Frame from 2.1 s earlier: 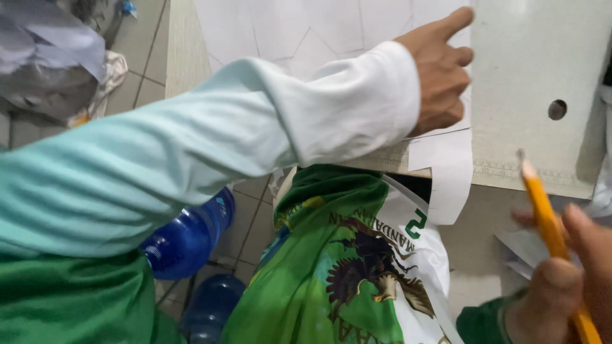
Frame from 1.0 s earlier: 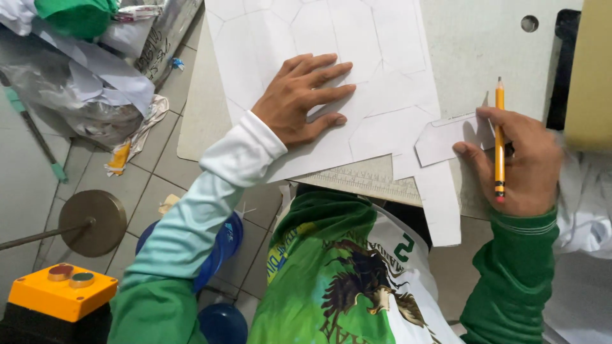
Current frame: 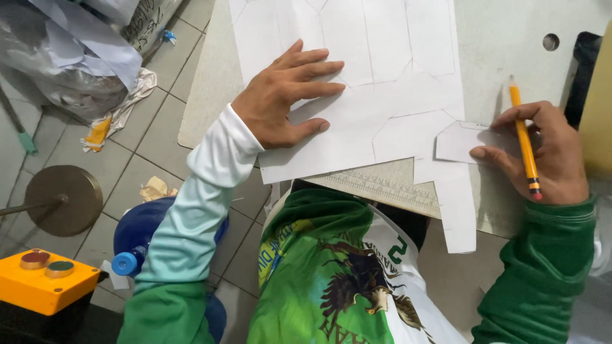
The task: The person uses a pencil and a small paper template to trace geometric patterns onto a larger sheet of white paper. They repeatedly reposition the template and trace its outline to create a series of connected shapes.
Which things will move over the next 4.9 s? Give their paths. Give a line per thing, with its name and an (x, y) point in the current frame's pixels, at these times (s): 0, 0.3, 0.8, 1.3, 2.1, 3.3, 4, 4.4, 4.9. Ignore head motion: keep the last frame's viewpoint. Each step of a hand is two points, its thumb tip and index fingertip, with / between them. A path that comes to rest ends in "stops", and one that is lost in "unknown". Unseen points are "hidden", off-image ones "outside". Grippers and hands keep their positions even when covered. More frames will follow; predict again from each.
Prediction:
yellow pencil: (525, 139) (525, 135) (509, 127) (438, 156) (432, 170) (416, 154) stops
small paper template: (474, 143) (477, 133) (426, 137) (348, 137) (329, 144) (332, 143) (332, 141) (333, 140) (324, 143)
left hand: (327, 126)/(344, 89) (325, 125)/(340, 89) (337, 121)/(340, 87) (328, 141)/(343, 114) (312, 156)/(346, 140) (320, 169)/(358, 140) (317, 157)/(359, 138) (315, 152)/(358, 137) (335, 161)/(348, 138)
right hand: (476, 153)/(509, 120) (475, 153)/(514, 113) (449, 129)/(478, 103) (399, 148)/(412, 140) (406, 156)/(413, 160) (375, 149)/(402, 148) (376, 148)/(404, 145) (376, 148)/(404, 143) (377, 152)/(397, 142)

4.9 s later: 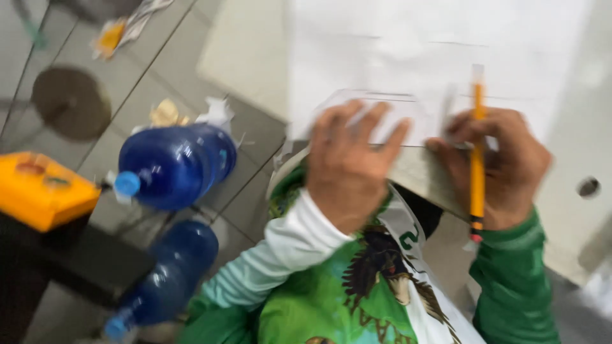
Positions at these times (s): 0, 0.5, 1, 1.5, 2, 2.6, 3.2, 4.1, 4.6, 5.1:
yellow pencil: (477, 153) (480, 154) (480, 154) (481, 155) (480, 155) (481, 155) (485, 156) (532, 143) (515, 144) outside
left hand: (378, 142)/(403, 118) (389, 170)/(397, 124) (386, 171)/(396, 124) (386, 174)/(397, 125) (386, 173)/(396, 125) (385, 173)/(398, 125) (389, 176)/(420, 133) (386, 177)/(423, 132) (390, 169)/(424, 131) (381, 179)/(422, 133)
right hand: (430, 141)/(461, 136) (431, 135)/(468, 137) (431, 135)/(468, 138) (431, 136)/(468, 137) (431, 136)/(468, 138) (432, 135)/(469, 137) (455, 128)/(467, 141) (476, 123)/(473, 104) (463, 120)/(455, 110) outside

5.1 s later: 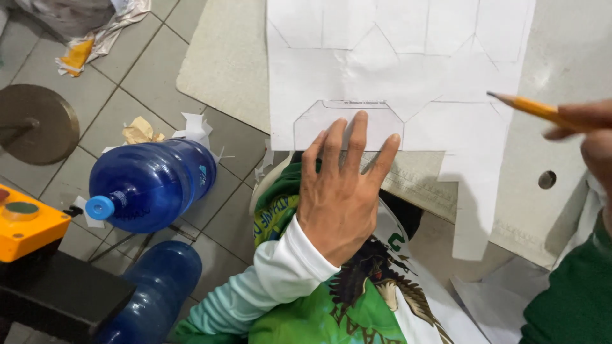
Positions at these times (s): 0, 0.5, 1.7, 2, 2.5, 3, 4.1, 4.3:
yellow pencil: (559, 115) (429, 84) (413, 83) (412, 89) (535, 92) (385, 69) (425, 31) (390, 52)
left hand: (360, 183)/(395, 137) (367, 185)/(393, 135) (370, 179)/(390, 138) (369, 181)/(391, 137) (361, 184)/(389, 139) (373, 189)/(391, 136) (369, 180)/(389, 137) (371, 184)/(389, 137)
right hand: (585, 134)/(562, 107) (372, 100)/(359, 86) (364, 97)/(353, 84) (362, 100)/(353, 87) (491, 86)/(480, 73) (316, 94)/(325, 93) (366, 49)/(375, 48) (326, 78)/(332, 73)

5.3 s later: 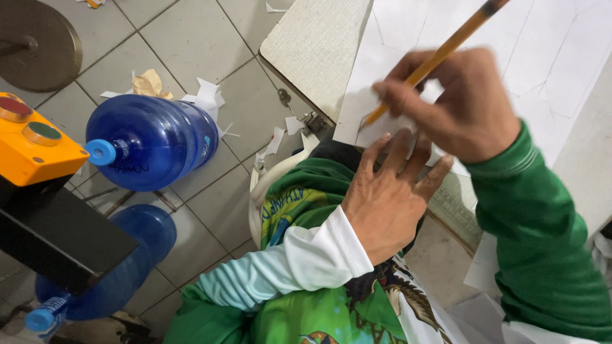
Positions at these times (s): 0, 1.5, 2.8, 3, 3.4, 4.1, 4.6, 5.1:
yellow pencil: (440, 55) (431, 43) (488, 191) (482, 193) (494, 195) outside outside outside
small paper template: (400, 132) (406, 128) (444, 178) (422, 196) (425, 197) outside outside outside
large white paper sheet: (497, 43) (497, 43) (497, 43) (497, 43) (564, 11) (573, 75) outside outside
left hand: (415, 203)/(449, 158) (417, 197)/(450, 156) (449, 204)/(487, 159) (459, 191)/(526, 153) (550, 15)/outside (542, 12)/outside (533, 17)/outside (538, 10)/outside
right hand: (373, 90)/(381, 94) (386, 41)/(392, 57) (475, 202)/(505, 174) (477, 206)/(493, 182) (459, 206)/(499, 191) outside outside outside

